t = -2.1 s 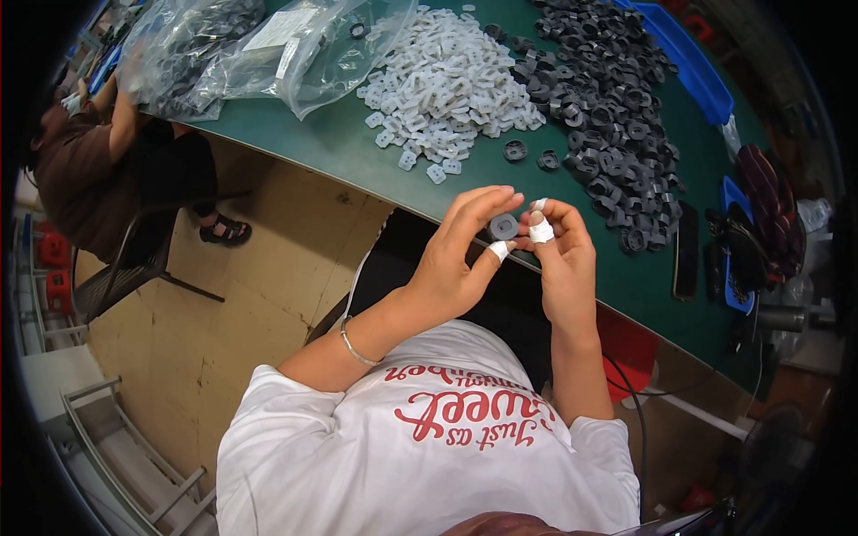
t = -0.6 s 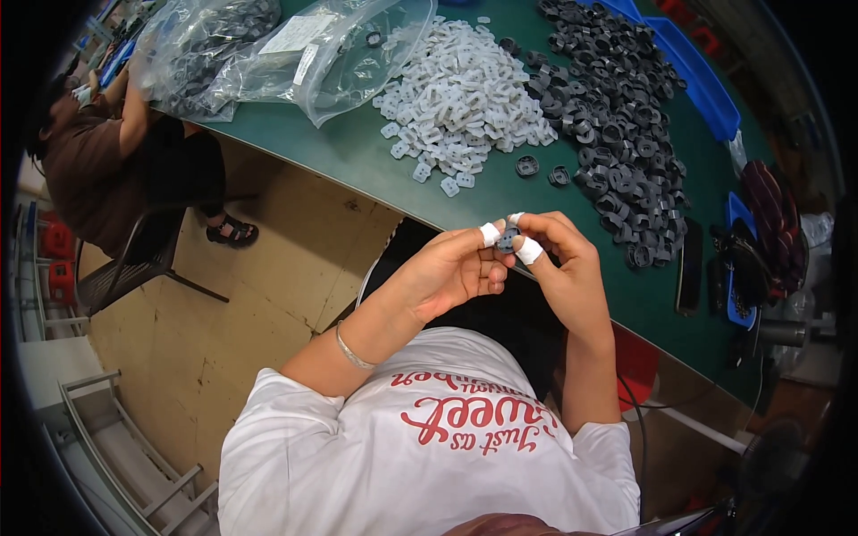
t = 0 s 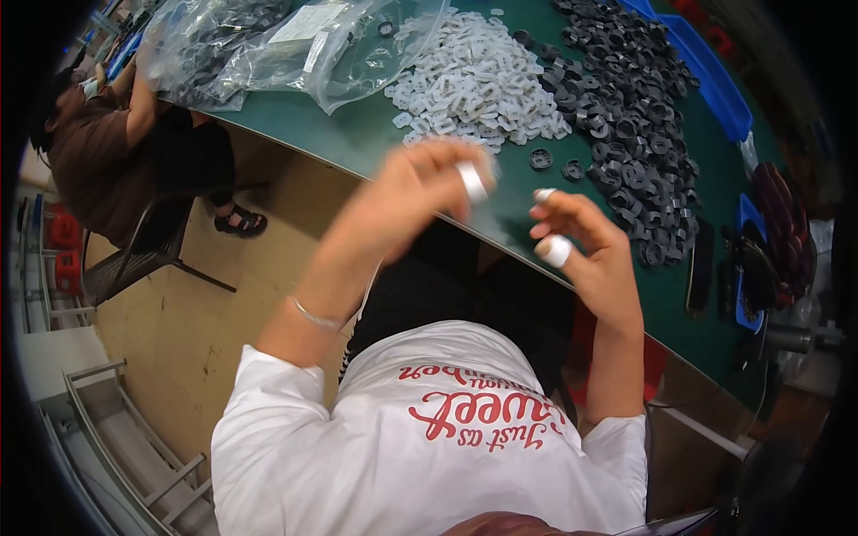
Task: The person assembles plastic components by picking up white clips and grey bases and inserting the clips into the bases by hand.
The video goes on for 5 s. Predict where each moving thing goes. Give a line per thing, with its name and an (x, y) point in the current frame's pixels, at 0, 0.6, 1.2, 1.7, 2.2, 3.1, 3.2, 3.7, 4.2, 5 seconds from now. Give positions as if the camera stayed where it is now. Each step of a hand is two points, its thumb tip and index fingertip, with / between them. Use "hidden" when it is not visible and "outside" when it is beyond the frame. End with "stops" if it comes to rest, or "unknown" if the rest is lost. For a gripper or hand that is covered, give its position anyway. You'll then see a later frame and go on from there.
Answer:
grey round plastic base: (488, 174) (363, 32) stops
grey round plastic base: (540, 159) (520, 195) (499, 233) (497, 220) (501, 205) (518, 208) (516, 207) (506, 206) (503, 209) (511, 207)
white plastic clip: hidden hidden hidden hidden (532, 179) (519, 204) (517, 206) (507, 203) hidden hidden
left hand: (471, 170)/(480, 155) (541, 186)/(543, 165) (499, 218)/(512, 215) (480, 218)/(494, 203) (484, 204)/(498, 187) (504, 215)/(514, 191) (506, 216)/(516, 190) (499, 215)/(504, 193) (503, 213)/(510, 195) (503, 205)/(506, 195)
right hand: (541, 241)/(544, 206) (591, 197)/(583, 191) (504, 166)/(498, 154) (507, 169)/(497, 152) (543, 186)/(541, 173) (534, 209)/(538, 196) (532, 207)/(539, 196) (519, 213)/(522, 198) (521, 217)/(516, 208) (532, 212)/(527, 203)

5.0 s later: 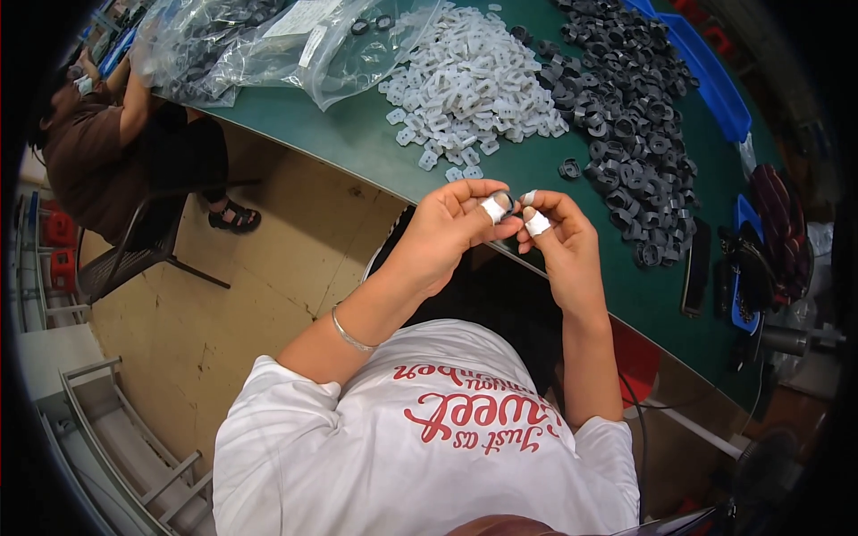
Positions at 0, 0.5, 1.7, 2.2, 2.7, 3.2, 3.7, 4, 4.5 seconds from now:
grey round plastic base: (507, 205) (519, 233) hidden hidden hidden hidden hidden hidden hidden
grey round plastic base: (570, 169) (570, 169) hidden (472, 229) (476, 212) (501, 217) (496, 221) (494, 225) (496, 240)
white plastic clip: hidden hidden hidden (473, 173) (523, 185) (503, 216) (498, 221) (495, 223) hidden
left hand: (499, 203)/(502, 192) (507, 249)/(521, 209) (562, 184)/(567, 163) (477, 254)/(480, 216) (477, 236)/(485, 199) (494, 239)/(507, 202) (494, 232)/(506, 203) (493, 228)/(498, 210) (495, 235)/(498, 219)
right hand: (528, 211)/(524, 201) (535, 216)/(537, 199) (614, 191)/(618, 179) (487, 178)/(494, 166) (535, 187)/(531, 167) (526, 215)/(530, 201) (514, 219)/(513, 214) (518, 229)/(511, 215) (515, 240)/(511, 230)

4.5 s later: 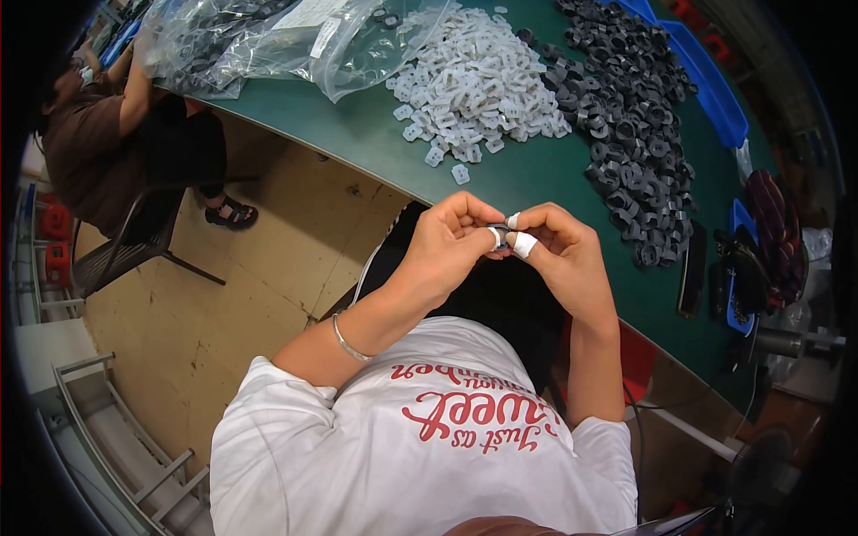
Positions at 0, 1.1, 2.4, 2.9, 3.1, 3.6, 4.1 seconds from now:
grey round plastic base: hidden hidden hidden (570, 193) (521, 193) (475, 216) (463, 205)
left hand: (499, 232)/(501, 217) (515, 256)/(519, 221) (569, 194)/(587, 172) (554, 204)/(566, 177) (521, 210)/(525, 180) (481, 229)/(480, 193) (474, 216)/(474, 185)
right hand: (518, 237)/(514, 228) (537, 236)/(537, 209) (633, 205)/(636, 196) (604, 195)/(607, 185) (543, 178)/(544, 167) (490, 172)/(483, 155) (520, 190)/(502, 168)

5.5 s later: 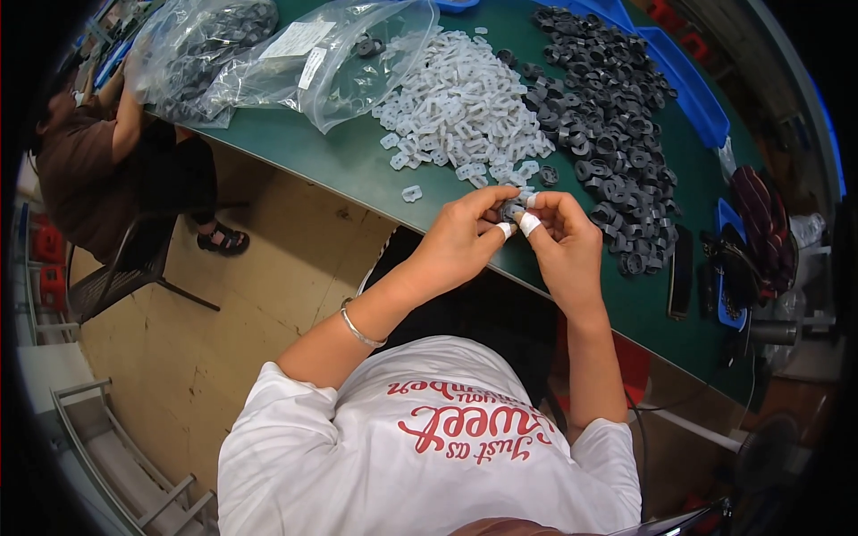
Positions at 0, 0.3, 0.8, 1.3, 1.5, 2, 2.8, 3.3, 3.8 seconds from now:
grey round plastic base: (511, 210) (510, 214) (507, 211) (503, 214) (498, 209) (501, 213) (507, 240) hidden hidden
left hand: (503, 230)/(517, 196) (499, 231)/(512, 200) (503, 217)/(513, 196) (505, 211)/(506, 200) (503, 211)/(505, 195) (496, 199)/(501, 198) (504, 252)/(514, 215) (387, 67)/(407, 32) (525, 199)/(536, 190)
right hand: (527, 214)/(531, 205) (528, 220)/(529, 214) (520, 216)/(521, 209) (520, 217)/(517, 206) (544, 206)/(542, 197) (556, 207)/(555, 202) (524, 231)/(528, 215) (602, 196)/(607, 181) (556, 210)/(559, 202)

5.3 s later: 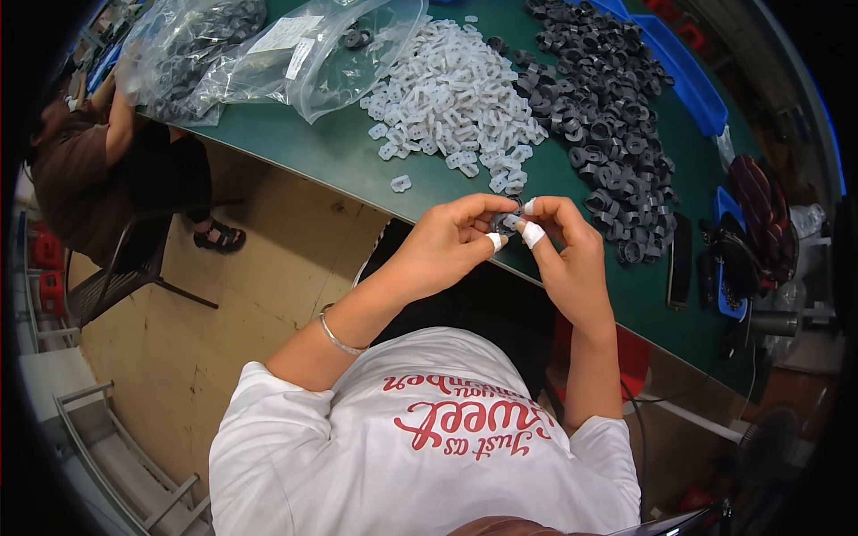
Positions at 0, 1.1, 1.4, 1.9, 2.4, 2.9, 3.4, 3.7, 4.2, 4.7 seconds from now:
grey round plastic base: (542, 162) (542, 162) (542, 162) (542, 162) (542, 162) (542, 162) (518, 211) (502, 212) (506, 211) (511, 212)
white plastic clip: hidden hidden hidden hidden hidden hidden hidden (516, 183) (534, 206) (519, 207)
left hand: (498, 243)/(512, 211) (496, 227)/(505, 212) (501, 226)/(504, 212) (492, 215)/(493, 198) (497, 250)/(512, 201) (399, 69)/(416, 32) (503, 225)/(509, 201) (486, 230)/(493, 204) (499, 231)/(505, 200) (505, 230)/(512, 197)
right hand: (531, 224)/(525, 213) (519, 223)/(514, 216) (518, 225)/(512, 217) (538, 211)/(530, 203) (522, 221)/(524, 206) (582, 190)/(590, 166) (537, 195)/(543, 184) (518, 192)/(533, 182) (543, 208)/(544, 198) (529, 212)/(531, 204)

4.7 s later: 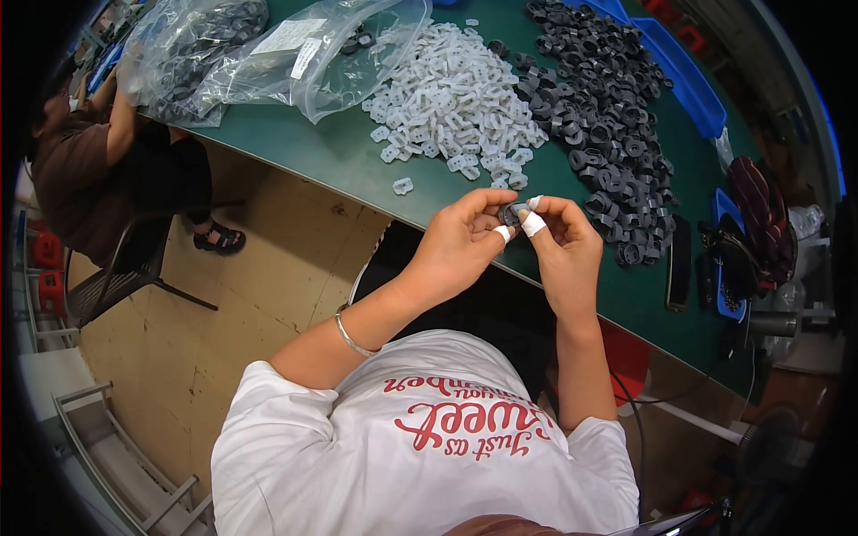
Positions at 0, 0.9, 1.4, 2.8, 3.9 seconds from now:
grey round plastic base: (511, 214) (503, 220) (501, 229) (507, 232) hidden
white plastic clip: (519, 209) (504, 218) (502, 227) hidden hidden
left hand: (505, 232)/(513, 200) (499, 221)/(505, 202) (502, 223)/(501, 210) (493, 245)/(517, 210) (574, 178)/(581, 166)
right hand: (530, 214)/(531, 207) (519, 219)/(518, 210) (518, 226)/(515, 221) (516, 220)/(520, 201) (581, 219)/(584, 209)

